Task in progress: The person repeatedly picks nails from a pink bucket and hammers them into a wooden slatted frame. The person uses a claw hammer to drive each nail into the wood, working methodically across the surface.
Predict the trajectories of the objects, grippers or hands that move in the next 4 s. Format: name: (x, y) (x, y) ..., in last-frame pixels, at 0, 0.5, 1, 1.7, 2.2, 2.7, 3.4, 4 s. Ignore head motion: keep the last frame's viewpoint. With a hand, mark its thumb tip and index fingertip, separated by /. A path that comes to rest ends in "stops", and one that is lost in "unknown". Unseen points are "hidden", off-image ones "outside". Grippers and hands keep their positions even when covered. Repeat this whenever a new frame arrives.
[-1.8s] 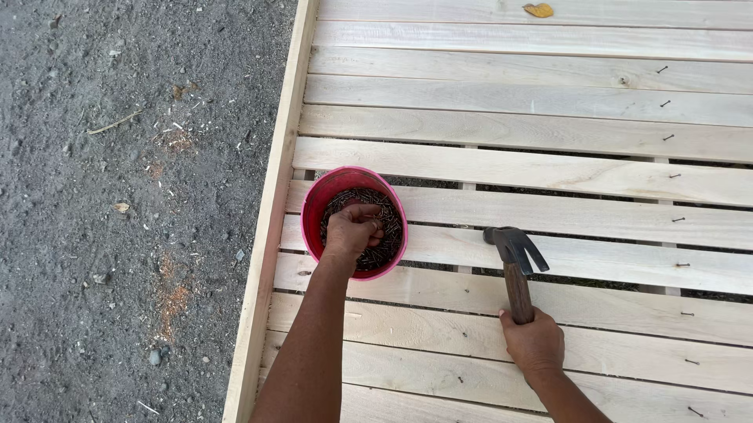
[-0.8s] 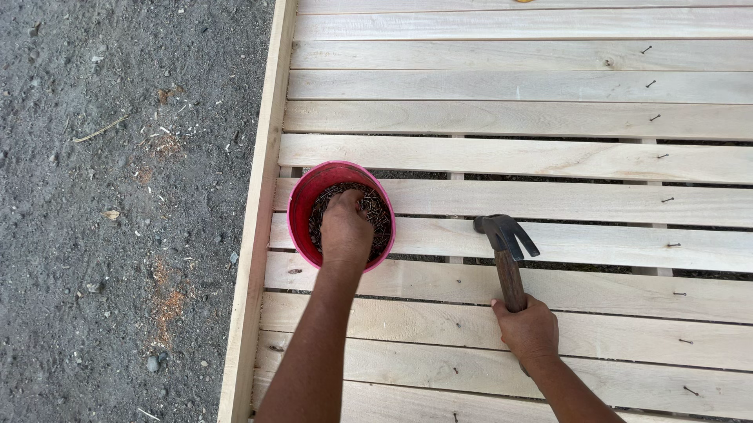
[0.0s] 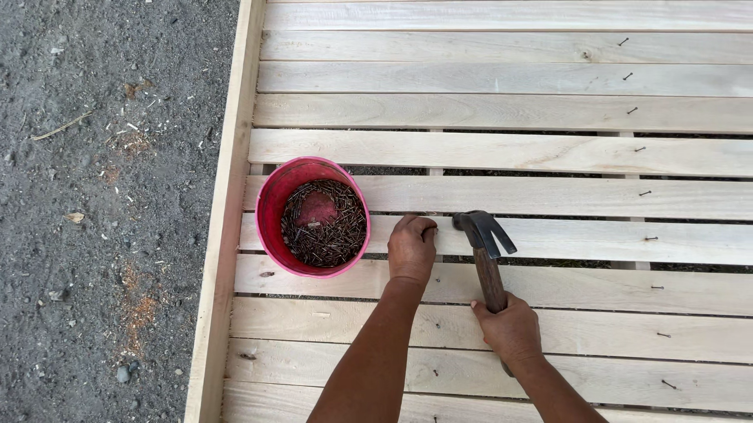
claw hammer with wooden handle: (485, 256) (485, 263) (474, 262) (483, 262) (473, 253) (482, 250) (486, 227) (486, 229)
pink bucket of nails: (313, 217) (313, 217) (313, 217) (313, 217) (313, 217) (315, 215) (310, 180) (308, 183)
left hand: (430, 229)/(433, 226) (436, 233)/(436, 231) (426, 234)/(428, 228) (421, 233)/(422, 229) (415, 215)/(418, 207) (356, 196)/(345, 184) (340, 186)/(342, 173) (338, 184)/(337, 180)
right hand: (472, 303)/(483, 320) (473, 312)/(487, 328) (468, 309)/(485, 320) (466, 302)/(477, 314) (468, 305)/(480, 320) (471, 299)/(486, 311) (474, 271)/(485, 286) (475, 272)/(485, 287)

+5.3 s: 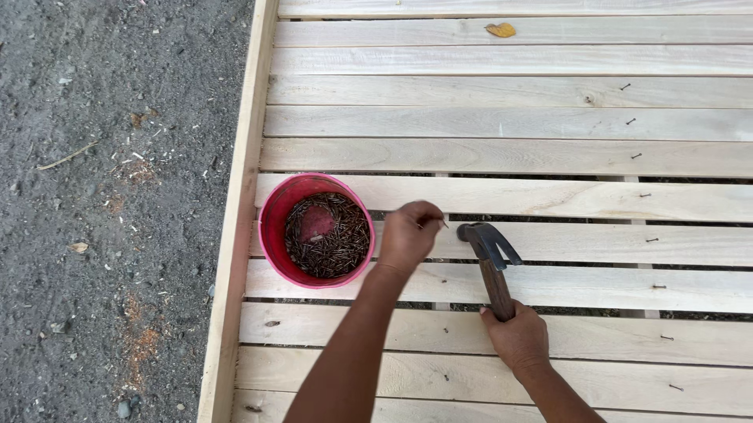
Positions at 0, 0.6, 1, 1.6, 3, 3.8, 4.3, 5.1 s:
claw hammer with wooden handle: (491, 267) (486, 270) (485, 268) (482, 266) (487, 251) (497, 257) (499, 258) (493, 256)
left hand: (439, 222)/(441, 218) (437, 237)/(438, 235) (435, 241)/(437, 239) (424, 239)/(426, 235) (420, 231)/(419, 225) (353, 243)/(355, 224) (339, 219)/(343, 205) (328, 225)/(333, 212)

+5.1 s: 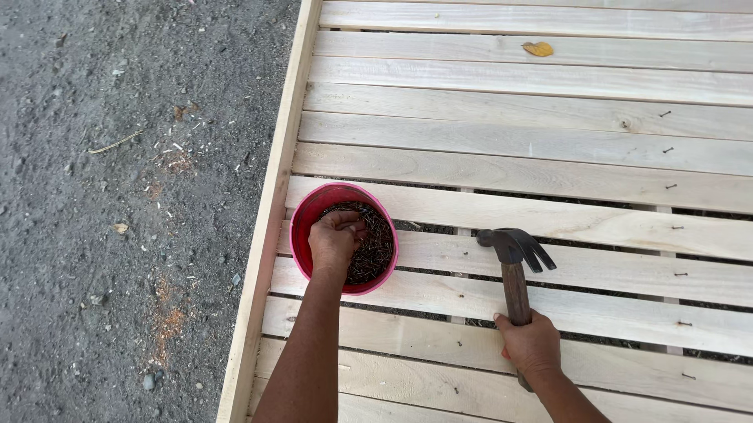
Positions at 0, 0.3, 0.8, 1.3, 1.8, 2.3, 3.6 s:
claw hammer with wooden handle: (512, 273) (511, 271) (509, 273) (510, 255) (508, 264) (507, 264) (520, 241)
small metal nail: hidden hidden (398, 181) (452, 200) (462, 213) stops
left hand: (351, 228)/(356, 216) (354, 228)/(353, 216) (392, 180)/(395, 177) (447, 199)/(451, 197) (460, 208)/(461, 208) (462, 216)/(462, 215) (441, 226)/(449, 214)
right hand: (495, 316)/(504, 335) (494, 315)/(503, 332) (491, 315)/(502, 334) (497, 300)/(510, 313) (495, 304)/(504, 320) (492, 305)/(503, 319) (492, 282)/(503, 301)

